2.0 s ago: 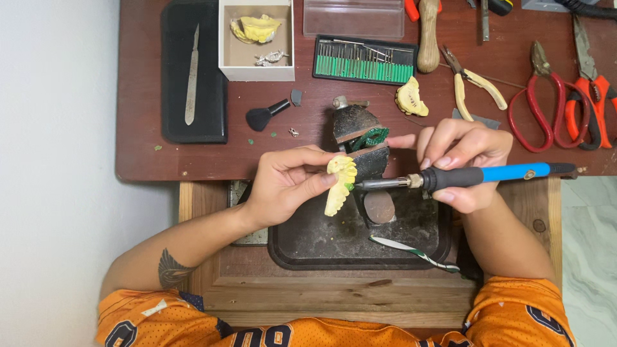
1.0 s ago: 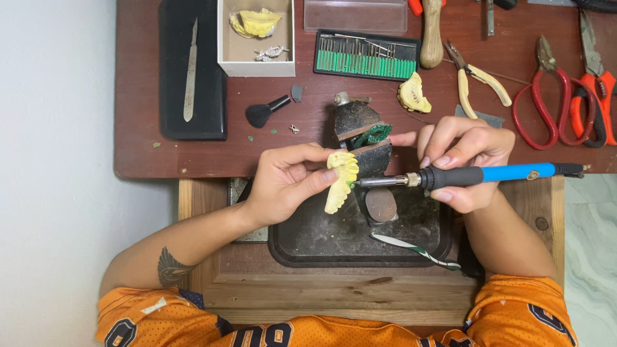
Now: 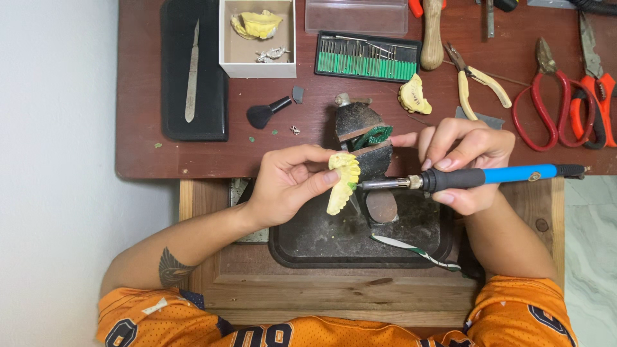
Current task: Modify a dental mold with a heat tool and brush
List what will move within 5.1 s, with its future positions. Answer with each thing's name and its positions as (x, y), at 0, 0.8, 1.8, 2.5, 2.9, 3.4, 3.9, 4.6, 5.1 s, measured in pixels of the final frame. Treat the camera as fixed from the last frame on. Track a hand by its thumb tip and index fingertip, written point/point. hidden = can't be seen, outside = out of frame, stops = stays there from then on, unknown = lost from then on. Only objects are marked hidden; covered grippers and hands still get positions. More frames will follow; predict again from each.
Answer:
yellow dental mold with green wax: (344, 182) (344, 182) (344, 181) (344, 181) (343, 181) (330, 162) (339, 160) (343, 171) (344, 176)
blue and gray soldering iron: (465, 178) (466, 177) (466, 176) (468, 175) (492, 143) (495, 145) (491, 144) (493, 144) (464, 180)
left hand: (335, 179)/(341, 159) (335, 179)/(341, 159) (334, 177)/(340, 159) (335, 178)/(339, 160) (335, 178)/(342, 158) (321, 166)/(317, 123) (337, 208)/(328, 123) (325, 209)/(330, 129) (324, 210)/(341, 145)
right hand: (439, 194)/(445, 170) (439, 191)/(448, 170) (440, 190)/(447, 169) (443, 190)/(452, 167) (472, 156)/(478, 133) (471, 158)/(482, 133) (467, 155)/(479, 132) (471, 156)/(481, 132) (436, 193)/(443, 169)

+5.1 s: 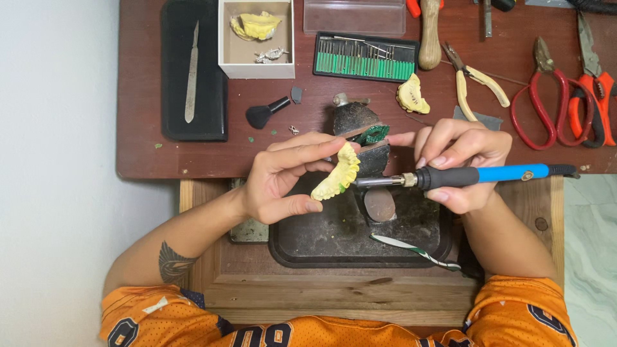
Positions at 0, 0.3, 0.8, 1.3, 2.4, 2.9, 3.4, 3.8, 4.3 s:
blue and gray soldering iron: (460, 177) (454, 178) (453, 179) (453, 179) (452, 178) (487, 157) (500, 118) (497, 141) (488, 144)
left hand: (322, 207)/(338, 143) (323, 208)/(339, 143) (322, 209)/(338, 145) (323, 210)/(337, 146) (323, 211)/(337, 146) (322, 209)/(336, 141) (328, 206)/(329, 140) (326, 205)/(319, 133) (333, 212)/(329, 134)
right hand: (433, 190)/(440, 167) (426, 192)/(433, 167) (426, 193)/(433, 169) (425, 194)/(435, 170) (425, 193)/(432, 169) (465, 169)/(473, 145) (480, 135)/(494, 101) (471, 153)/(484, 128) (460, 156)/(473, 133)

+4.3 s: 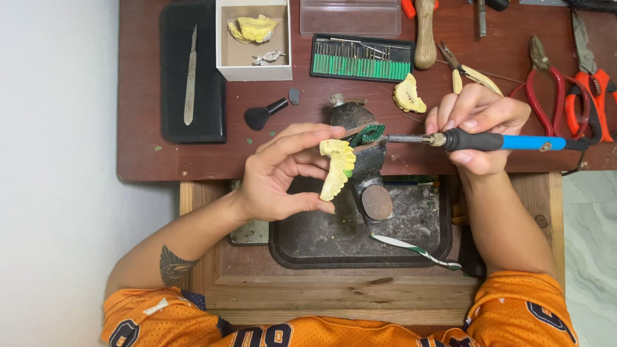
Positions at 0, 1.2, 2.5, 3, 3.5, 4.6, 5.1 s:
blue and gray soldering iron: (483, 142) (483, 140) (455, 173) stops
left hand: (331, 211)/(325, 134) (325, 216)/(326, 136) (330, 216)/(334, 147) stops
right hand: (455, 155)/(468, 131) (458, 153)/(469, 130) (427, 189)/(436, 168) stops

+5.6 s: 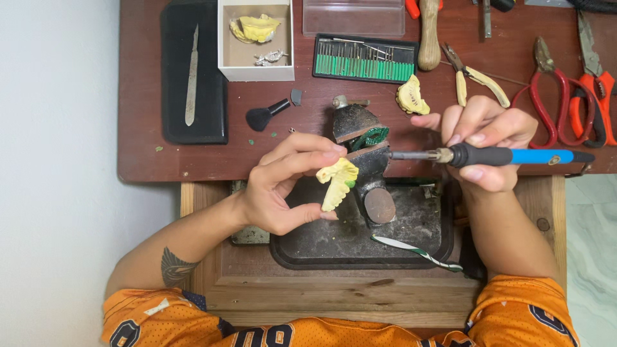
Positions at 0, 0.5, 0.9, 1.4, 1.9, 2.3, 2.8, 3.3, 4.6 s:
yellow dental mold with green wax: (339, 180) (338, 174) (337, 165) (334, 173) (340, 182) (342, 183) stops
blue and gray soldering iron: (492, 156) (495, 138) (488, 143) (488, 141) (490, 141) (489, 155) (463, 177) stops
left hand: (335, 214)/(331, 157) (336, 211)/(327, 158) (324, 204)/(326, 148) (323, 179)/(323, 149) (334, 191)/(326, 168) (335, 190)/(325, 172) stops
right hand: (467, 170)/(479, 146) (471, 149)/(484, 127) (462, 153)/(477, 131) (463, 152)/(475, 130) (467, 151)/(477, 130) (463, 167)/(477, 143) (431, 191)/(446, 169) stops

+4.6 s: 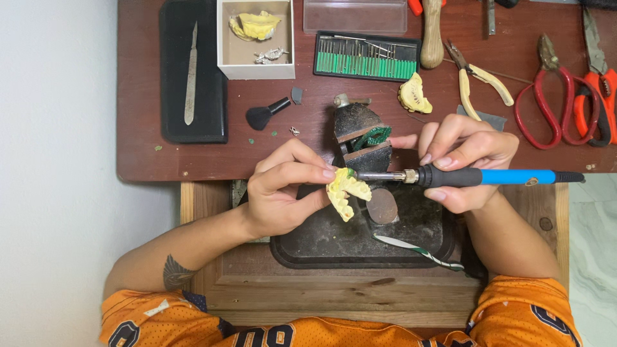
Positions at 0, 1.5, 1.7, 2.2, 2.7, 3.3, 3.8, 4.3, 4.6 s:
blue and gray soldering iron: (463, 177) (465, 176) (468, 174) (499, 143) (493, 143) (493, 142) (468, 176) (464, 177) (462, 178)
right hand: (431, 190)/(445, 169) (434, 189)/(449, 169) (436, 188)/(452, 166) (474, 154)/(489, 130) (467, 154)/(482, 130) (467, 153)/(482, 129) (438, 189)/(452, 167) (432, 190)/(445, 169) (433, 191)/(445, 170)

